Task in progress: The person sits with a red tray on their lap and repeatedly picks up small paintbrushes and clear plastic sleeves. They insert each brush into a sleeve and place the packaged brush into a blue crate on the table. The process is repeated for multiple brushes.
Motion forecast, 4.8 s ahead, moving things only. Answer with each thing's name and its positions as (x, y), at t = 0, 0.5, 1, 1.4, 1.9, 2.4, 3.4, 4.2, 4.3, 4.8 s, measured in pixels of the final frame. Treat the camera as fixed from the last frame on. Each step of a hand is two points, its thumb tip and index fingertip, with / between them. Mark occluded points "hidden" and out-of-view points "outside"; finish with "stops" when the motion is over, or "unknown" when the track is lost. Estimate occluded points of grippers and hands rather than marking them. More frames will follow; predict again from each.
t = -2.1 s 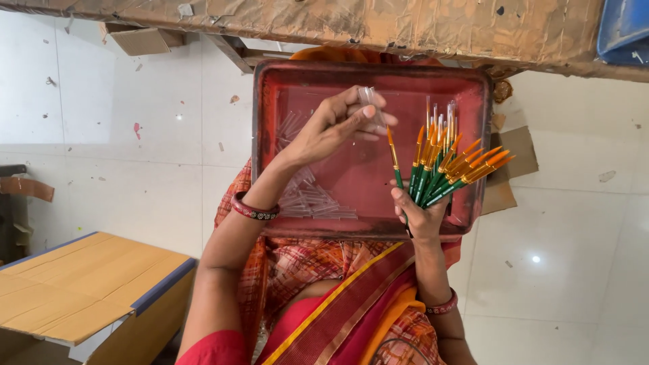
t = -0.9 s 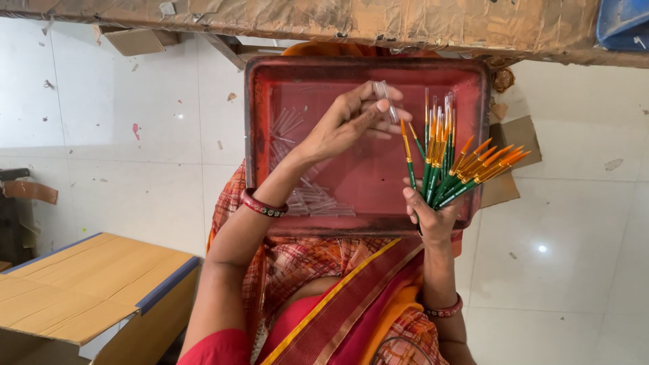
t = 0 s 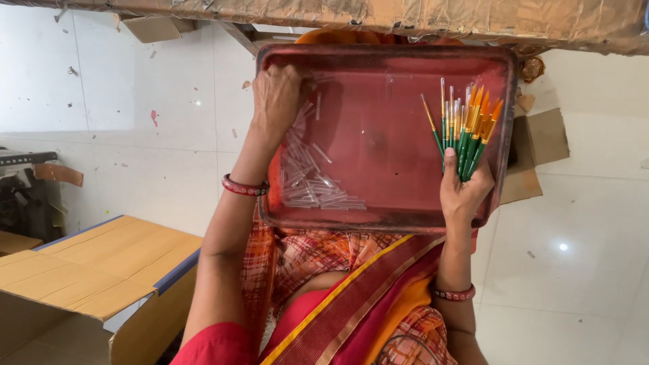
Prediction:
bunch of green paintbrushes: (471, 150) (467, 156) (471, 151) (456, 172) (451, 174) (468, 166) (478, 159) (446, 166) (433, 162) (465, 150)
handful of clear plastic sleeves: hidden hidden (347, 96) (396, 89) (402, 108) (409, 109) (403, 125) (408, 124) hidden hidden
left hand: (306, 77)/(301, 70) (332, 78)/(330, 75) (334, 89)/(330, 89) (393, 92)/(410, 89) (406, 119)/(408, 116) (408, 119)/(419, 111) (407, 135)/(407, 125) (418, 133)/(412, 137) (405, 131)/(399, 129) (305, 105)/(297, 107)
right hand: (450, 149)/(458, 148) (441, 156)/(431, 152) (444, 157)/(431, 153) (412, 179)/(412, 176) (419, 173)/(416, 170) (436, 172)/(435, 164) (452, 160)/(450, 154) (416, 175)/(412, 172) (418, 167)/(419, 169) (448, 157)/(452, 147)

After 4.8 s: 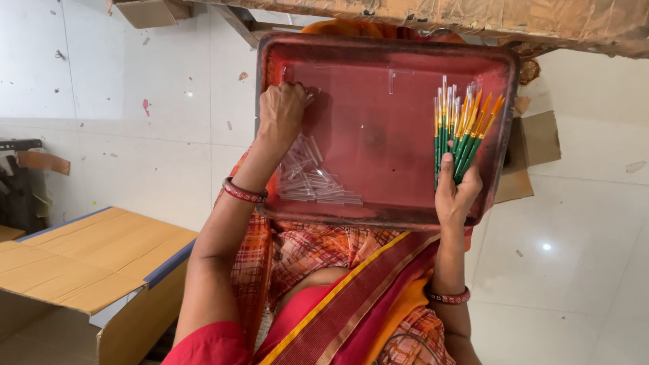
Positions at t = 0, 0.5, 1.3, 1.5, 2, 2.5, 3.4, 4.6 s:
bunch of green paintbrushes: (465, 148) (459, 149) (448, 166) (443, 159) (466, 166) (464, 170) (506, 151) (467, 152)
handful of clear plastic sleeves: hidden hidden (402, 95) (408, 110) (417, 115) (426, 128) hidden hidden
left hand: (303, 99)/(295, 101) (329, 106)/(330, 107) (404, 103)/(419, 100) (409, 118)/(416, 110) (418, 117)/(430, 111) (424, 125)/(433, 126) (416, 193)/(414, 195) (414, 123)/(413, 99)
right hand: (448, 155)/(452, 145) (440, 158)/(429, 151) (414, 175)/(409, 172) (418, 165)/(418, 164) (440, 172)/(433, 166) (430, 178)/(431, 170) (483, 157)/(478, 145) (449, 157)/(448, 153)

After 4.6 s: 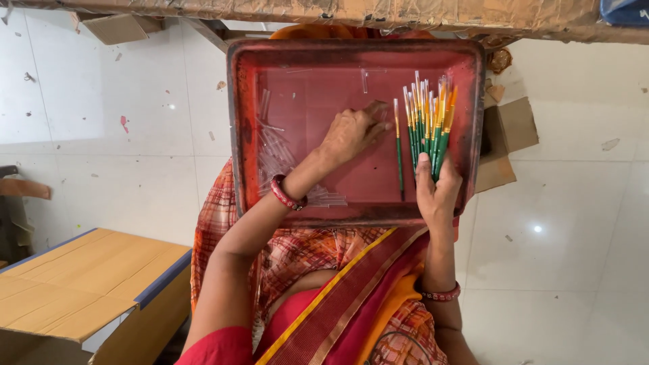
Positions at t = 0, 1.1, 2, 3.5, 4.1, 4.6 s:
bunch of green paintbrushes: (439, 147) (434, 150) (393, 150) (410, 150) (421, 168) (432, 166)
handful of clear plastic sleeves: hidden hidden hidden (374, 112) (376, 97) (394, 128)
left hand: (388, 124)/(385, 101) (322, 105)/(308, 96) (290, 115)/(278, 109) (382, 120)/(379, 115) (368, 86)/(384, 82) (395, 138)/(402, 134)
right hand: (422, 154)/(422, 150) (415, 156)/(421, 146) (387, 162)/(391, 164) (397, 154)/(400, 148) (398, 175)/(395, 169) (410, 166)/(408, 158)

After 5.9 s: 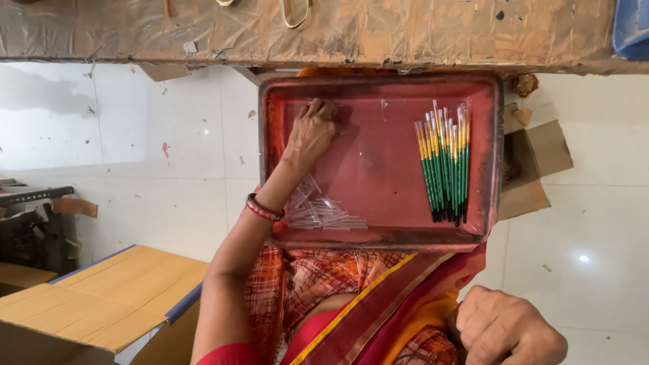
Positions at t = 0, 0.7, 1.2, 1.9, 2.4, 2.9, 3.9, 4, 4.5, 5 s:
bunch of green paintbrushes: hidden (436, 192) (436, 197) (454, 169) (439, 190) (434, 186) (418, 191) (419, 189) hidden hidden
handful of clear plastic sleeves: hidden (375, 127) (378, 123) (387, 144) (397, 133) (407, 145) (395, 128) (395, 125) (404, 163) (410, 149)
left hand: (329, 127)/(340, 125) (373, 129)/(378, 126) (371, 117)/(384, 115) (394, 148)/(391, 139) (393, 127)/(408, 124) (409, 149)/(419, 144) (391, 121)/(406, 118) (391, 123)/(406, 120) (411, 171)/(407, 158) (413, 156)/(413, 158)
right hand: outside/(508, 364) (420, 195)/(407, 209) (417, 200)/(403, 210) (450, 177)/(456, 165) (419, 198)/(417, 197) (418, 192)/(417, 193) (417, 202)/(413, 194) (417, 200)/(413, 193) (450, 180)/(460, 176) outside

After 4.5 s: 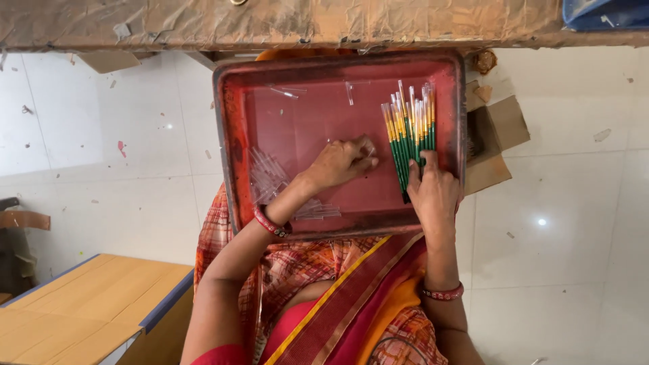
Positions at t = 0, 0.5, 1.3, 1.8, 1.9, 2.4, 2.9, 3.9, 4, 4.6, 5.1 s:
bunch of green paintbrushes: hidden hidden outside outside outside outside outside (409, 131) (393, 151) (377, 172) (406, 170)
handful of clear plastic sleeves: (367, 150) (371, 136) (375, 123) (378, 124) (377, 124) (375, 126) (378, 161) hidden hidden hidden hidden
left hand: (375, 157)/(369, 145) (375, 142)/(376, 144) (386, 128)/(382, 131) (388, 129)/(386, 131) (389, 130)/(386, 132) (388, 132)/(385, 133) (383, 168)/(381, 159) (423, 152)/(430, 107) (423, 158)/(422, 127) (393, 170)/(389, 161) (285, 114)/(291, 106)
right hand: (413, 160)/(422, 156) (605, 56)/(632, 40) outside outside outside outside unknown

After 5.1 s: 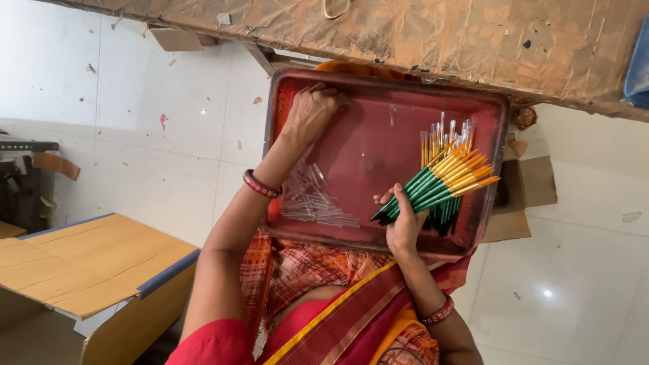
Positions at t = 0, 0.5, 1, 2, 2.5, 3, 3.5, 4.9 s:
bunch of green paintbrushes: (436, 185) (453, 189) (450, 210) (491, 182) (462, 189) (451, 203) (447, 205) (439, 182)
handful of clear plastic sleeves: hidden (377, 127) (401, 116) (364, 132) (353, 137) (405, 126) (412, 137) (411, 136)
left hand: (334, 103)/(342, 98) (376, 134)/(379, 120) (395, 119)/(412, 118) (315, 162)/(312, 164) (341, 129)/(340, 132) (399, 122)/(415, 120) (408, 148)/(415, 144) (413, 148)/(411, 142)
right hand: (398, 187)/(396, 189) (416, 188)/(418, 178) (405, 206)/(407, 201) (454, 182)/(451, 186) (428, 188)/(429, 184) (409, 202)/(421, 191) (410, 198)/(418, 194) (423, 184)/(430, 190)

